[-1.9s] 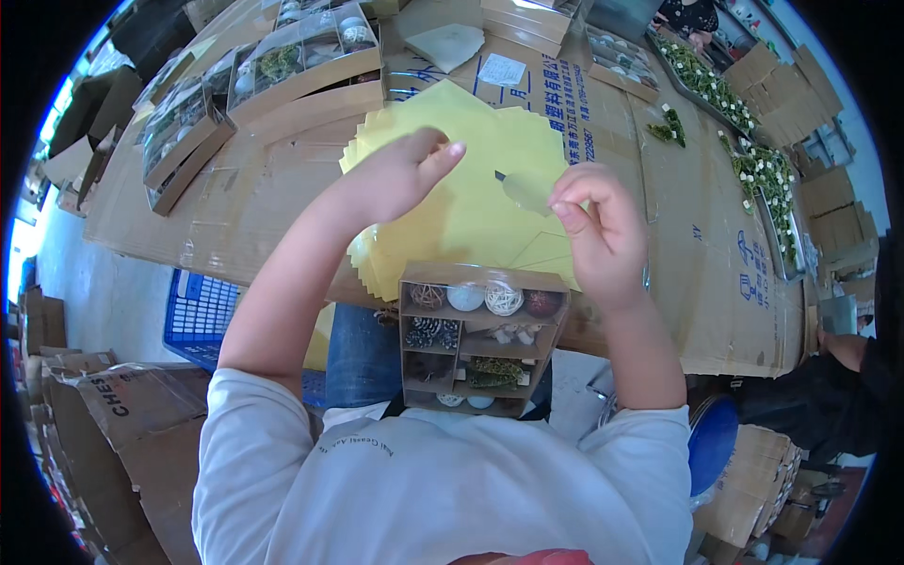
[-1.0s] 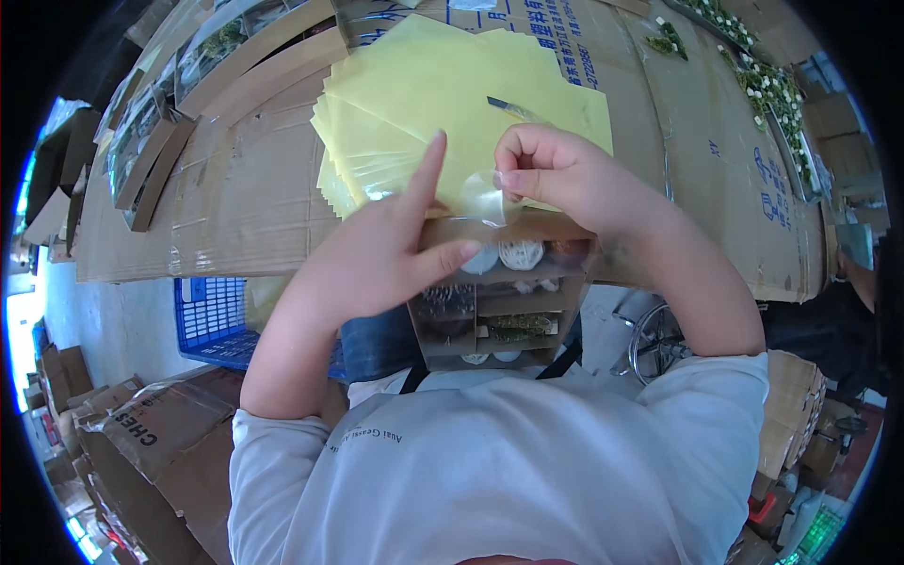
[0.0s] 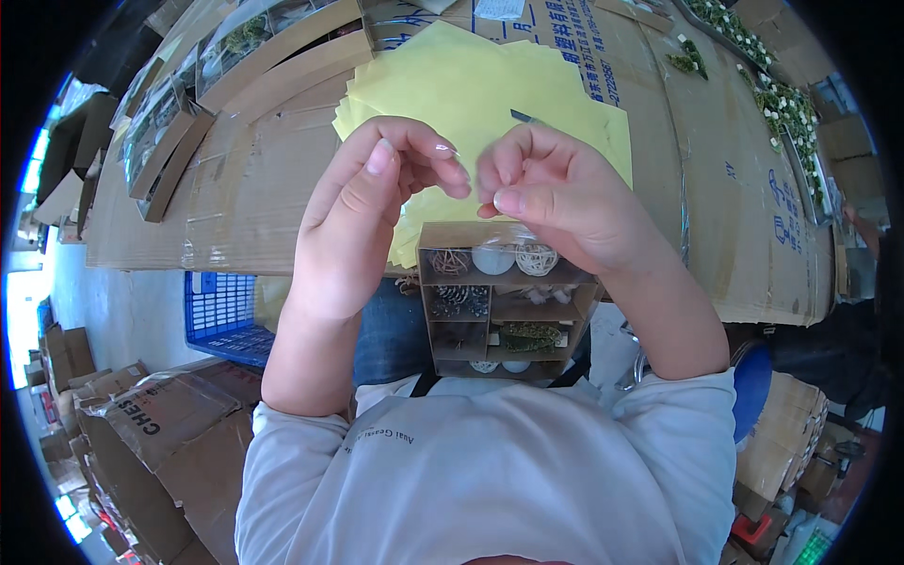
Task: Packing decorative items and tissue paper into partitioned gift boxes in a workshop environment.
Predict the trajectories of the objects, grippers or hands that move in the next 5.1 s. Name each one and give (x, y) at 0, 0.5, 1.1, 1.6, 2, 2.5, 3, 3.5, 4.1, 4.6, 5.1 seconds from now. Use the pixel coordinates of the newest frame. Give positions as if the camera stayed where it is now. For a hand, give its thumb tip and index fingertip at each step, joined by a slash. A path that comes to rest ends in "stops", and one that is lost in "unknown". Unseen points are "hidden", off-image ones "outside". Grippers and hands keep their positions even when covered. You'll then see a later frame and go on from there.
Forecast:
partitioned gift box with clear lid: (506, 301) (506, 301) (506, 301) (530, 310) (523, 318) (529, 340) (507, 309) (507, 309) (507, 309) (507, 309) (528, 324)
small blade with taped handle: (524, 117) (524, 117) (524, 117) (524, 117) (524, 117) (524, 117) (537, 121) (548, 98) (530, 97) (535, 102) (539, 107)
clear round sticker: (477, 177) (533, 177) (582, 131) (528, 236) (501, 263) (512, 317) hidden hidden hidden hidden hidden
clear round sticker: hidden hidden hidden hidden hidden hidden hidden hidden hidden (542, 115) (519, 263)
left hand: (369, 144)/(443, 151) (286, 139)/(367, 119) (415, 179)/(399, 115) (507, 300)/(478, 275) (490, 317)/(495, 204) (479, 367)/(493, 288) (397, 333)/(394, 313) (509, 103)/(513, 94) (503, 66)/(471, 26) (532, 99)/(511, 78) (478, 325)/(468, 278)
right hand: (496, 206)/(497, 178) (539, 208)/(539, 164) (597, 148)/(575, 134) (553, 251)/(546, 218) (506, 243)/(503, 253) (518, 304)/(531, 296) (551, 136)/(539, 119) (561, 116)/(552, 97) (549, 121)/(546, 102) (559, 135)/(555, 129) (521, 244)/(521, 244)

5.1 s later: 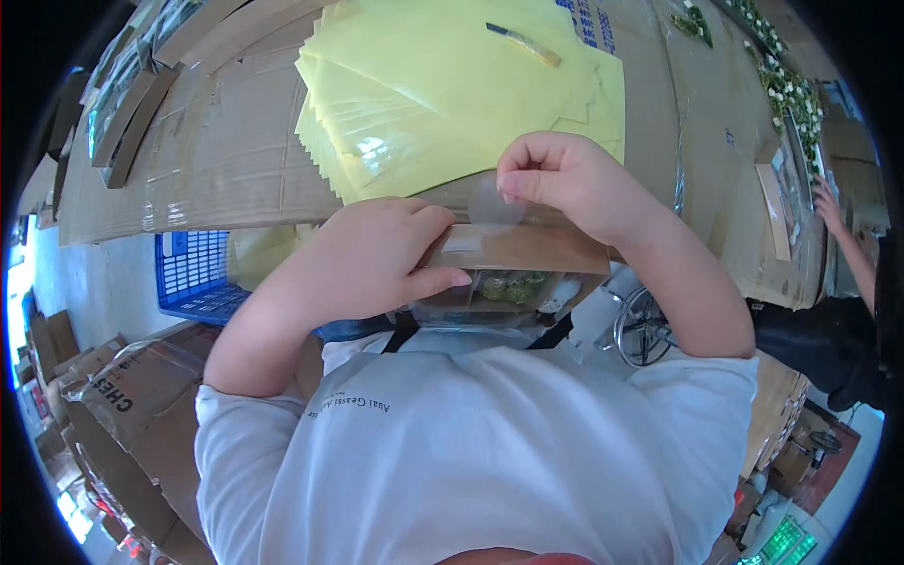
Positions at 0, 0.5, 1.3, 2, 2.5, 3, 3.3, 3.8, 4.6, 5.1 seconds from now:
partitioned gift box with clear lid: (506, 275) (504, 291) (459, 283) hidden hidden hidden hidden hidden hidden hidden
partitioned gift box with clear lid: (784, 198) (784, 198) (784, 198) (786, 203) (780, 205) (751, 163) (711, 150) (663, 217) (455, 278) (457, 256)
clear round sticker: (497, 206) (492, 243) hidden hidden hidden hidden hidden hidden hidden hidden
left hand: (450, 275)/(440, 222) (443, 283)/(494, 186) (374, 305)/(374, 226) outside outside (141, 166)/(102, 142) (217, 172)/(187, 137) (464, 203)/(489, 157) (373, 310)/(371, 249) (356, 145)/(366, 96)
right hand: (501, 184)/(501, 185) (489, 212)/(492, 222) (505, 261)/(518, 252) (748, 191)/(779, 206) (772, 220)/(783, 238) (763, 205)/(763, 221) (749, 215)/(749, 226) (680, 310)/(673, 293) (539, 255)/(546, 206) (533, 45)/(531, 29)

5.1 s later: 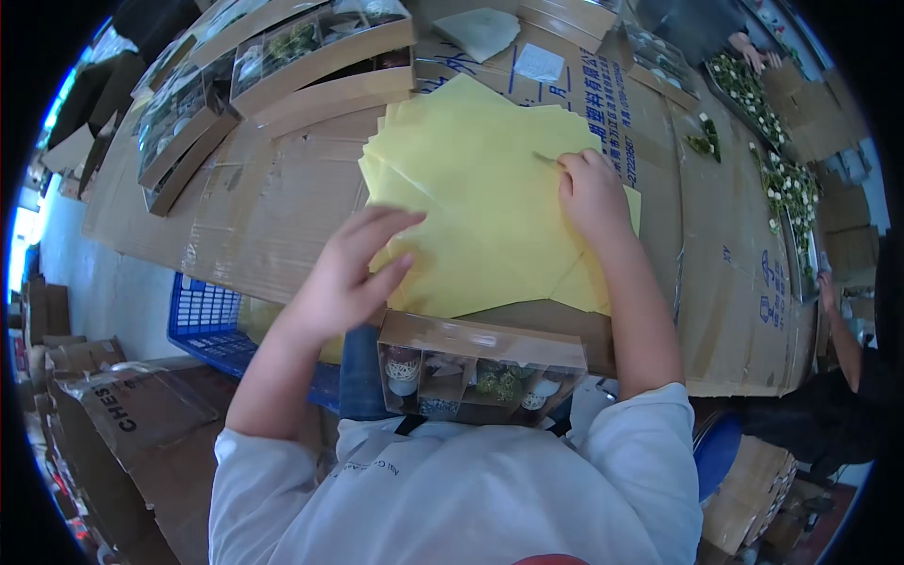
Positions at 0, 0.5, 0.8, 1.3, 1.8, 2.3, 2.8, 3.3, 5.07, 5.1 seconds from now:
partitioned gift box with clear lid: (477, 370) (477, 370) (477, 370) (477, 370) (500, 406) (511, 410) (509, 366) (511, 357) (512, 375) (515, 379)
small blade with taped handle: (552, 162) (476, 195) (473, 198) (498, 214) (498, 214) (498, 214) (487, 207) (499, 189) (530, 204) (530, 204)
clear round sticker: hidden hidden hidden (523, 284) (478, 351) (489, 377) hidden hidden hidden hidden
left hand: (412, 265)/(427, 223) (452, 252)/(472, 211) (394, 179)/(377, 145) (400, 226)/(401, 183) (466, 428)/(450, 378) (462, 433)/(497, 396) (422, 415)/(412, 371) (465, 191)/(462, 169) (509, 363)/(477, 336) (513, 368)/(483, 339)
right hand: (564, 177)/(564, 160) (499, 209)/(485, 190) (495, 212)/(482, 187) (527, 301)/(527, 262) (504, 388)/(492, 341) (492, 366)/(491, 366) (489, 231)/(495, 210) (516, 204)/(502, 188) (543, 388)/(542, 315) (546, 385)/(544, 316)

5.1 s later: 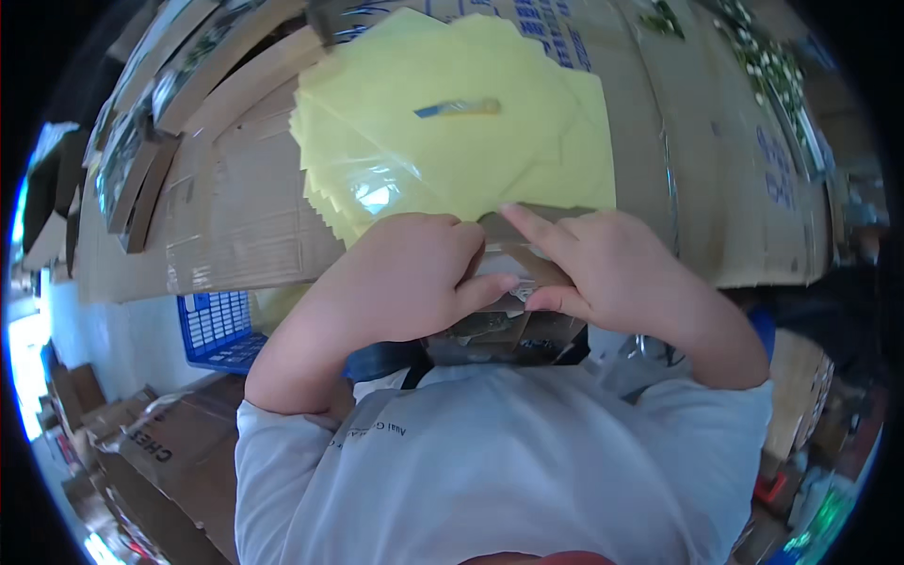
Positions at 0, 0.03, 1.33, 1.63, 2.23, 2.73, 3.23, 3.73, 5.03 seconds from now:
partitioned gift box with clear lid: (508, 299) (511, 303) (485, 353) (496, 301) (500, 292) (500, 292) (500, 292) (500, 292) (548, 325)
small blade with taped handle: (458, 109) (458, 109) (458, 109) (458, 105) (487, 85) stops
left hand: (495, 286)/(456, 265) (500, 290)/(462, 266) (435, 391)/(427, 310) (415, 354)/(400, 315) (435, 110)/(440, 97) (432, 117)/(441, 82) (434, 108)/(432, 83) (387, 135)/(426, 114) (495, 342)/(516, 269)
right hand: (543, 307)/(524, 228) (543, 303)/(524, 227) (486, 318)/(491, 300) (477, 107)/(472, 91) (520, 101)/(500, 79) (505, 98)/(488, 78) (475, 104)/(478, 67) (473, 131)/(476, 81) (520, 264)/(523, 264)

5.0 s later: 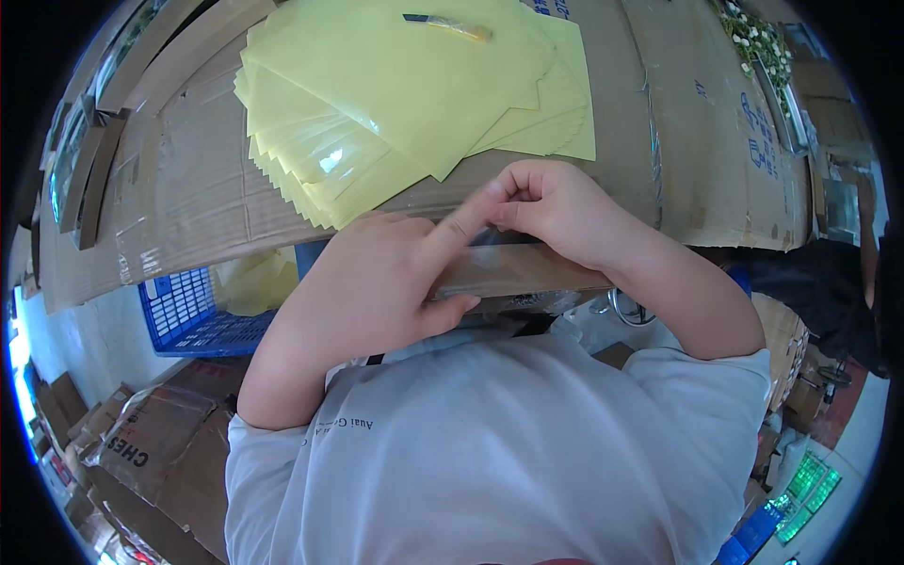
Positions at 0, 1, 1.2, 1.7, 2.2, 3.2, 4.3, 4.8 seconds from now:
partitioned gift box with clear lid: (520, 280) (416, 227) (465, 223) (465, 223) (465, 223) (517, 267) (582, 273) (577, 269)
small blade with taped handle: (448, 25) (445, 11) (451, 34) (444, 14) (455, 15) (483, 20) stops
clear round sticker: hidden hidden hidden hidden hidden (485, 212) (565, 216) (539, 220)
left hand: (460, 302)/(480, 218) (321, 257)/(321, 247) (282, 66)/(300, 70) (408, 35)/(422, 20) (400, 5)/(418, 7) (483, 290)/(476, 137) (537, 295)/(597, 194) (538, 298)/(580, 238)
right hand: (485, 212)/(488, 213) (460, 23)/(457, 12) (472, 45)/(467, 34) (466, 29)/(450, 10) (440, 22)/outside (484, 180)/(472, 195) (564, 191)/(550, 211) (542, 200)/(536, 209)

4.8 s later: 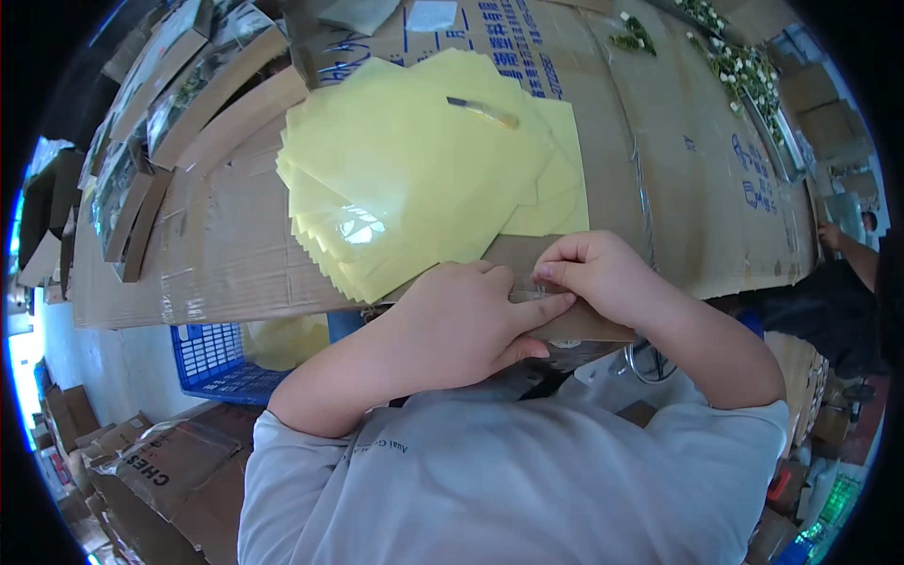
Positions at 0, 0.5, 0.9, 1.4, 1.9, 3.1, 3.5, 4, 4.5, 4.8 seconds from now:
partitioned gift box with clear lid: (568, 328) (558, 333) (552, 329) (539, 326) (550, 331) (204, 78) (180, 71) stops
partitioned gift box with clear lid: hidden hidden hidden hidden hidden (726, 152) (716, 206) (720, 256) (659, 164) (421, 289)
clear round sticker: (537, 287) (558, 277) (518, 285) (524, 284) (506, 293) hidden hidden hidden hidden hidden
left hand: (533, 355)/(568, 301) (514, 359)/(549, 238) (506, 347)/(552, 281) (496, 346)/(521, 236) (491, 354)/(532, 306) (129, 133)/(133, 135) (90, 128)/(91, 127) (237, 186)/(223, 152) (389, 275)/(383, 169) (408, 380)/(410, 340)
right hand: (538, 269)/(534, 277) (557, 236)/(542, 247) (530, 275)/(521, 280) (519, 253)/(509, 260) (514, 283)/(512, 285) (695, 167)/(718, 152) (728, 267)/(736, 258) (714, 302)/(699, 296) (654, 315)/(668, 261) (542, 345)/(558, 270)

